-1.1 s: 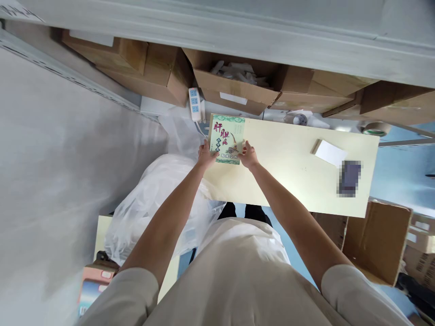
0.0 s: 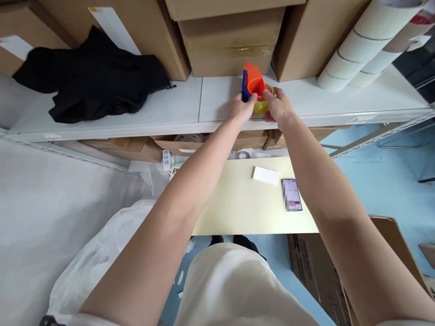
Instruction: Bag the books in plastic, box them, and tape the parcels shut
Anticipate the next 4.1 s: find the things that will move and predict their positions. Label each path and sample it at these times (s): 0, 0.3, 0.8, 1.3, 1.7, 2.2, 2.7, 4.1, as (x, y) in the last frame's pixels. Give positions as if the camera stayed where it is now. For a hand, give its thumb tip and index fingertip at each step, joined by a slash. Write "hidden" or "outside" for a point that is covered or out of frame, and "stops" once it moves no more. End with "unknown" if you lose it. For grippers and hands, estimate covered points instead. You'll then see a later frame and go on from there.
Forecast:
orange and blue tape dispenser: (256, 89) (264, 89) (260, 193) (260, 200) stops
right hand: (266, 89)/(264, 87) (269, 109)/(276, 95) (262, 206)/(269, 190) (264, 213)/(271, 201) (275, 214)/(280, 203) (217, 225)/(212, 227) (154, 260)/(154, 260) (190, 252)/(200, 242)

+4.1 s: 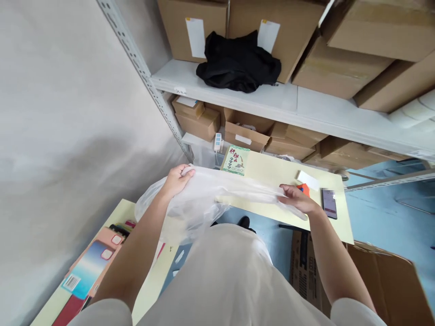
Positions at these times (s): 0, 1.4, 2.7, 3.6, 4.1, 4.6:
green paperback book: (236, 161) (236, 161) (256, 153) (271, 198) (270, 198) (287, 200)
small translucent plastic bag: (235, 187) (251, 194) (254, 183) (253, 192) (251, 192) (256, 191)
left hand: (194, 171)/(192, 173) (236, 201)/(234, 192) (246, 164)/(246, 155) (263, 207)/(263, 193) (264, 209)/(263, 198) (289, 212)/(286, 201)
right hand: (279, 199)/(280, 198) (269, 205)/(270, 195) (269, 167)/(269, 161) (282, 214)/(287, 207) (279, 206)/(281, 204) unknown

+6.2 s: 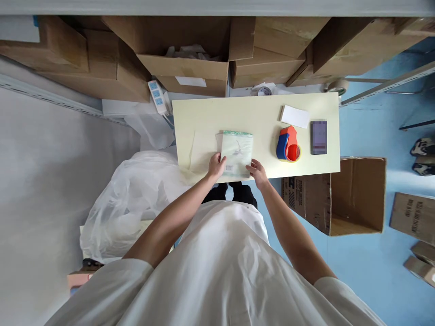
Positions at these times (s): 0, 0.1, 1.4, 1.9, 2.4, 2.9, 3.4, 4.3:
green paperback book: (237, 155) (238, 154) (217, 158) (213, 152) (197, 120) stops
small translucent plastic bag: (226, 155) (228, 155) (216, 158) (213, 152) (197, 120) stops
right hand: (246, 167)/(248, 161) (249, 166)/(249, 161) (233, 176)/(238, 167) (229, 173)/(226, 162) (212, 142)/(211, 131) (218, 156)/(220, 143) (258, 183)/(257, 174) (202, 207)/(196, 205)

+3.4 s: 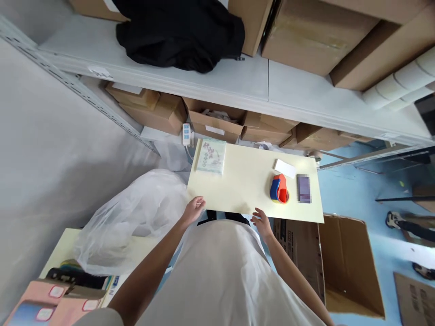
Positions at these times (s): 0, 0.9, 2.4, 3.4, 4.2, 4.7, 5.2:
cardboard box with white labels: hidden outside hidden hidden outside (288, 237) (274, 226)
left hand: (207, 201)/(204, 199) (174, 315)/(167, 305) outside unknown
right hand: (252, 216)/(253, 209) (200, 228)/(194, 226) outside outside (305, 217)/(295, 211) (309, 208)/(306, 201) (293, 207)/(287, 195)

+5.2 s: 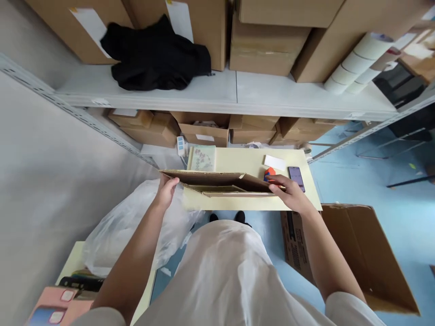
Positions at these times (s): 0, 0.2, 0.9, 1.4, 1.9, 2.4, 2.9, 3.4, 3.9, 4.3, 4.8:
cardboard box with white labels: (221, 184) (222, 185) (236, 181) (233, 181) (235, 182) (234, 179) (236, 191) (233, 175) (227, 180) (237, 188) (238, 182)
left hand: (178, 178)/(174, 174) (179, 180)/(175, 173) (204, 177)/(204, 173) (219, 180)/(211, 167) (203, 194)/(202, 181) (208, 183)/(192, 151) (209, 194)/(201, 172) (209, 179)/(204, 163) (203, 188)/(199, 171) (214, 193)/(209, 176) (215, 185)/(212, 174)
right hand: (269, 187)/(265, 179) (265, 184)/(263, 184) (274, 179)/(273, 174) (253, 184)/(254, 179) (271, 195)/(266, 188) (262, 182)/(269, 152) (264, 201)/(265, 182) (260, 182)/(261, 166) (253, 190)/(254, 173) (261, 196)/(261, 181) (261, 185)/(260, 175)

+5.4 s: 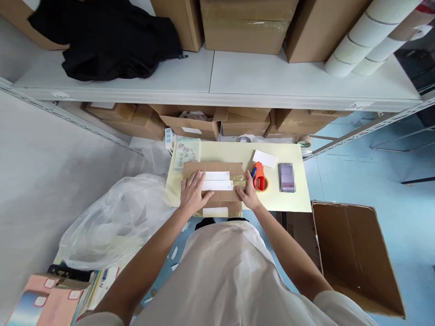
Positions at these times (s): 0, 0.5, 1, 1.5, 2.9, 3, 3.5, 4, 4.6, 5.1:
orange and blue tape dispenser: (259, 177) (258, 174) (256, 170) (218, 182) (226, 179) (227, 179) (223, 181) (223, 184) (254, 182) (256, 181)
cardboard box with white labels: (214, 185) (214, 185) (210, 188) (200, 191) (199, 189) (199, 189) (202, 189) (190, 195) (199, 189) (209, 184)
left hand: (212, 191)/(205, 173) (208, 190)/(207, 179) (203, 192)/(205, 179) (199, 196)/(202, 183) (160, 178)/(161, 184) (161, 178)/(162, 184) (185, 184)/(184, 182) (180, 182)/(174, 169) (202, 199)/(190, 171) (243, 209)/(234, 175)
right hand: (238, 186)/(247, 171) (250, 185)/(254, 176) (259, 171)/(260, 177) (225, 171)/(238, 183) (230, 172)/(245, 180) (230, 172)/(245, 180) (227, 175)/(244, 183) (228, 176)/(244, 184) (254, 174)/(267, 183) (259, 177)/(271, 183)

